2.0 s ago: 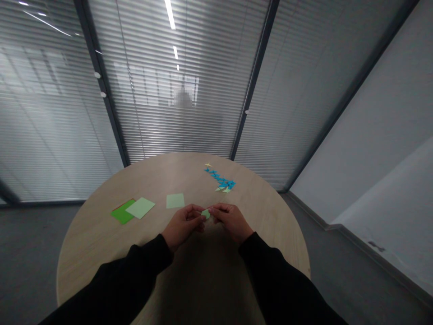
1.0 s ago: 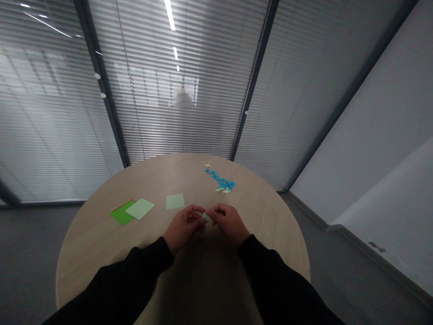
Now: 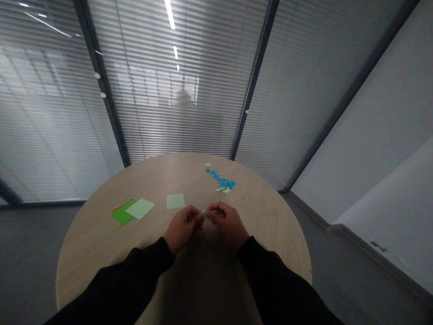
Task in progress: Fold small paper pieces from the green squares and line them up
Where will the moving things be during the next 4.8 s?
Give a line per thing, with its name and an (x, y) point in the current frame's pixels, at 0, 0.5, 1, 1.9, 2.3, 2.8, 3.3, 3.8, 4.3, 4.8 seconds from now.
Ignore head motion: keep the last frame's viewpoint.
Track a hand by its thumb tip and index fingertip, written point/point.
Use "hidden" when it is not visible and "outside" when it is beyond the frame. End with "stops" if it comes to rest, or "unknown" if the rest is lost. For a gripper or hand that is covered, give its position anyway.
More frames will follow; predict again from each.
small folded light green paper: (204, 213) (204, 210) (202, 208) (203, 209) (203, 208) (206, 205) (206, 205) (206, 206) stops
left hand: (206, 215)/(201, 218) (202, 209)/(202, 207) (202, 209)/(201, 206) (200, 207)/(205, 204) (202, 208)/(203, 204) stops
right hand: (206, 212)/(208, 213) (206, 214)/(204, 214) (203, 217)/(201, 211) (206, 214)/(204, 216) (206, 213)/(205, 217) (203, 216)/(200, 213) (207, 215)/(203, 213) (208, 213)/(206, 213) (205, 212)/(207, 203) (203, 213)/(200, 208)

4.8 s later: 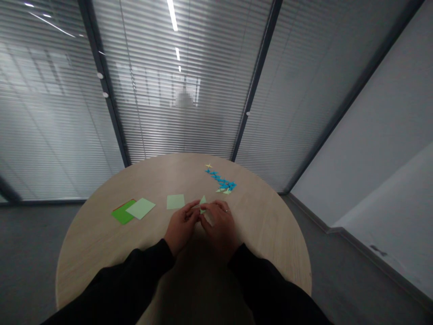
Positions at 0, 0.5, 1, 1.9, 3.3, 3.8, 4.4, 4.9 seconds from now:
small folded light green paper: (203, 204) (203, 205) (205, 209) (202, 216) stops
left hand: (203, 210)/(202, 201) (203, 210)/(202, 201) (204, 209)/(206, 205) (203, 212)/(204, 213) (203, 213)/(204, 211) (200, 214)/(203, 212) stops
right hand: (203, 214)/(200, 208) (203, 216)/(198, 209) (205, 212)/(206, 206) (204, 215)/(204, 207) (204, 215)/(207, 213) stops

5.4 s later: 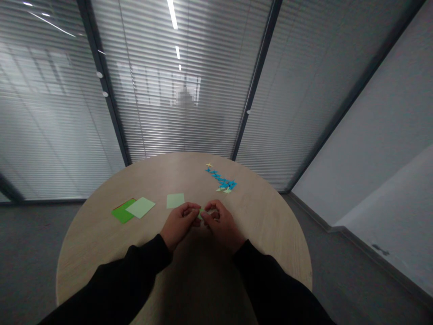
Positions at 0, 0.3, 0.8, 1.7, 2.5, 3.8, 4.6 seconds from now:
right hand: (202, 213)/(206, 209) (200, 225)/(198, 217) (206, 209)/(207, 209) (205, 215)/(200, 211) (202, 217)/(202, 209) (206, 209)/(205, 211) (206, 207)/(203, 209)

